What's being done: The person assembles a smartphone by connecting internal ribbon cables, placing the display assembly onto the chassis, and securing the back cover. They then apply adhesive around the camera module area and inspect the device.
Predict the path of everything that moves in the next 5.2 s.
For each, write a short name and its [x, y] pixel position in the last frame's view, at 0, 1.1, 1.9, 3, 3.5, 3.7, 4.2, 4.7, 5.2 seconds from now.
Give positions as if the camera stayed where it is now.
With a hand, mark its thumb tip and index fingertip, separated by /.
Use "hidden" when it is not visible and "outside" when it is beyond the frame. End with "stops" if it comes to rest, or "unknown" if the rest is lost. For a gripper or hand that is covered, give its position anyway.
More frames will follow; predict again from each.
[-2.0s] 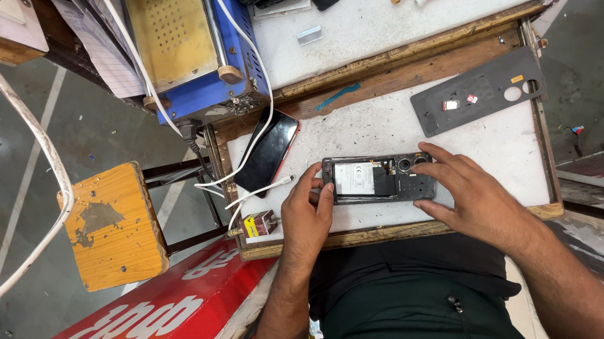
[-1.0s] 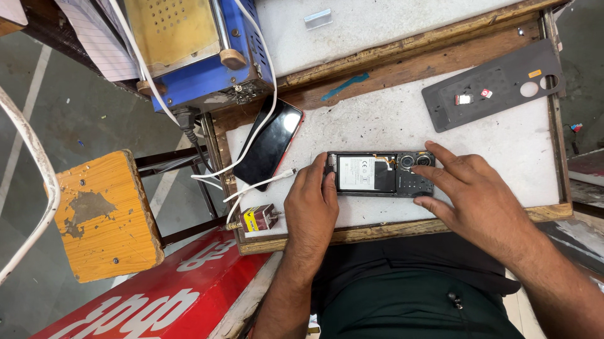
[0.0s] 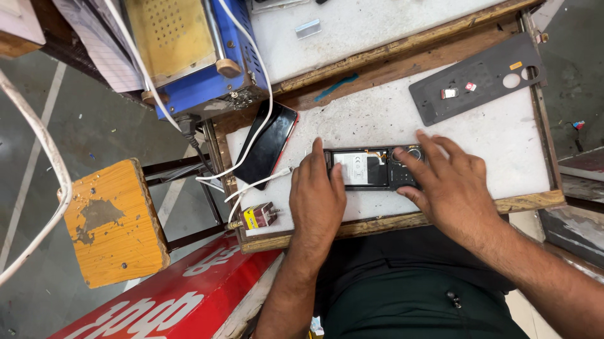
black smartphone with exposed battery: [376, 168] [393, 190] [396, 195] [374, 175] [385, 154] [377, 152] [387, 148] [375, 152] [377, 135]
left hand: [339, 166]/[314, 140] [389, 201]/[380, 184] [389, 213]/[381, 185] [365, 177]/[365, 162] [363, 175]/[364, 167] [354, 167]/[357, 164] [356, 173]/[365, 190] [344, 175]/[363, 159] [365, 142]/[365, 119]
right hand: [402, 196]/[403, 151] [430, 195]/[421, 177] [418, 209]/[410, 181] [396, 188]/[388, 163] [405, 152]/[398, 148] [398, 172]/[389, 164] [403, 176]/[393, 173] [409, 158]/[395, 158] [393, 136]/[383, 118]

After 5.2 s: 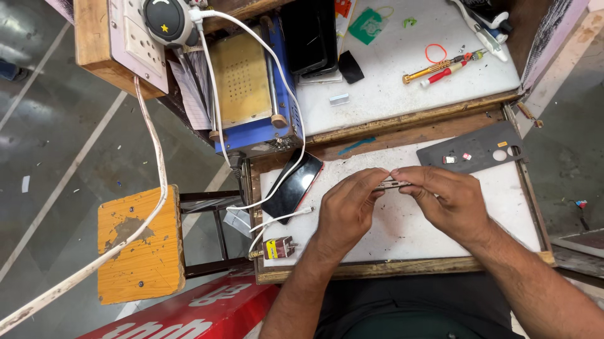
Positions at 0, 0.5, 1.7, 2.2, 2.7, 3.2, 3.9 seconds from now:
black smartphone with exposed battery: [392, 185] [393, 167] [377, 195] [368, 198] [374, 186] [375, 186] [380, 182]
left hand: [382, 189]/[383, 171] [379, 174]/[378, 153] [365, 199]/[362, 183] [357, 201]/[344, 177] [350, 179]/[346, 164] [354, 178]/[347, 162] [325, 244]/[322, 223]
right hand: [404, 188]/[397, 172] [408, 168]/[407, 155] [395, 197]/[387, 182] [383, 197]/[377, 181] [390, 184]/[394, 177] [393, 184]/[396, 178] [397, 178]/[399, 173]

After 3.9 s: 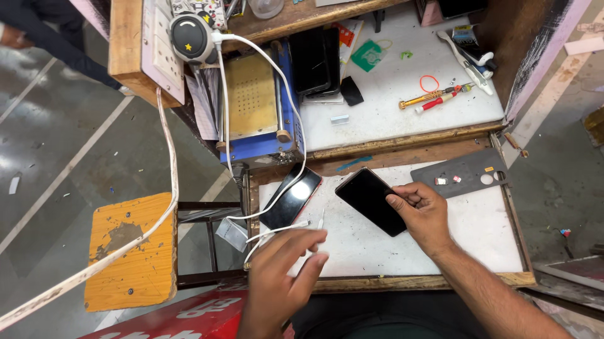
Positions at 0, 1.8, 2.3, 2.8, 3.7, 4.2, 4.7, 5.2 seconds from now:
right hand: [391, 198]/[392, 193] [400, 192]/[403, 186] [396, 195]/[399, 191] [398, 194]/[403, 186] [398, 196]/[393, 181] stops

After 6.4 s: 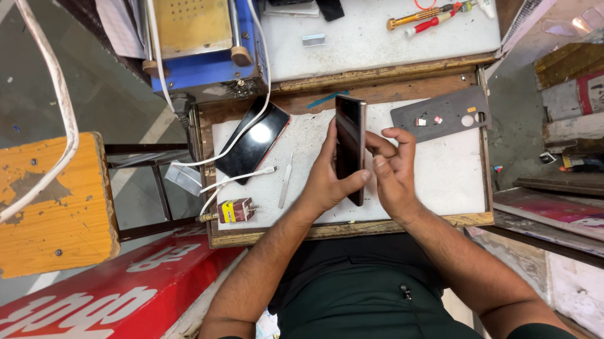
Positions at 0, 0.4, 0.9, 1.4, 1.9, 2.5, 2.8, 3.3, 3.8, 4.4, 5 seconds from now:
black smartphone with exposed battery: [351, 149] [363, 148] [359, 171] [360, 181] [372, 160] [345, 160] [332, 151] [358, 147] [356, 153] [356, 147] [350, 143]
left hand: [367, 177]/[337, 118] [379, 177]/[335, 115] [346, 183]/[379, 161] [337, 175]/[382, 181] [301, 153]/[351, 151] [359, 194]/[359, 175] [338, 183]/[340, 161] [337, 172]/[335, 147] [339, 179]/[337, 156] [343, 174]/[345, 170] [341, 170]/[342, 166]
right hand: [378, 159]/[386, 132] [391, 155]/[396, 134] [387, 164]/[409, 110] [381, 173]/[368, 143] [394, 161]/[400, 137] [368, 188]/[368, 190] [364, 191]/[377, 138] [352, 175]/[354, 147] [351, 180]/[353, 153] [353, 173]/[353, 147] [349, 169]/[349, 144]

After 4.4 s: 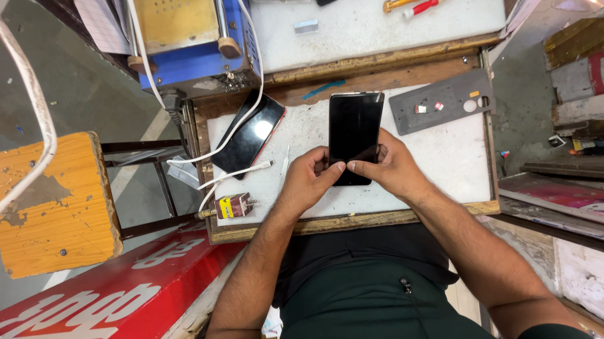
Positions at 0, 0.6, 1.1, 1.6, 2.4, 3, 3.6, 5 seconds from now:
black smartphone with exposed battery: [354, 137] [348, 134] [350, 137] [350, 138] [355, 140] [363, 182] [365, 174] [364, 166]
left hand: [341, 165]/[343, 161] [339, 161]/[340, 157] [341, 164]/[344, 157] [342, 165]/[344, 158] [344, 168]/[345, 160] [339, 174]/[346, 173] [335, 160]/[326, 135] [370, 184]/[358, 150]
right hand: [351, 164]/[351, 137] [347, 161]/[346, 134] [349, 164]/[348, 135] [350, 164]/[349, 138] [352, 168]/[353, 139] [373, 152]/[359, 128] [367, 151]/[353, 125] [364, 152]/[366, 131]

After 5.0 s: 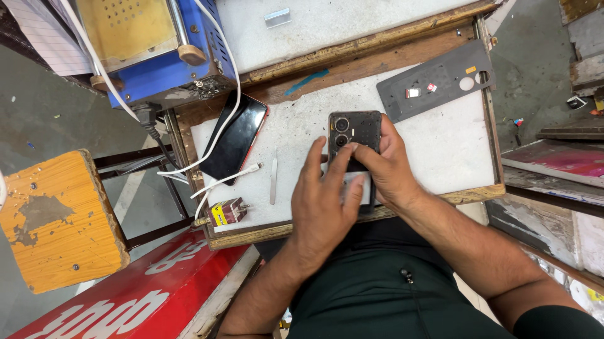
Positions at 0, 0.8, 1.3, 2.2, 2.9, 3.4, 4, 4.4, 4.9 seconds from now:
black smartphone with exposed battery: [354, 160] [340, 115] [332, 130] [338, 106] [328, 113] [329, 114] [331, 114] [333, 121] [331, 121]
left hand: [360, 180]/[344, 145] [340, 146]/[331, 104] [301, 134]/[343, 118] [302, 129]/[304, 115] [259, 116]/[290, 100] [258, 118]/[293, 105] [307, 133]/[260, 95] [348, 151]/[320, 114] [340, 148]/[319, 113]
right hand: [353, 144]/[354, 122] [390, 126]/[374, 83] [347, 121]/[336, 112] [360, 107]/[357, 100] [352, 118]/[354, 116] [353, 120]/[356, 118] [355, 120]/[357, 117] [353, 124]/[353, 120] [351, 127]/[350, 123]

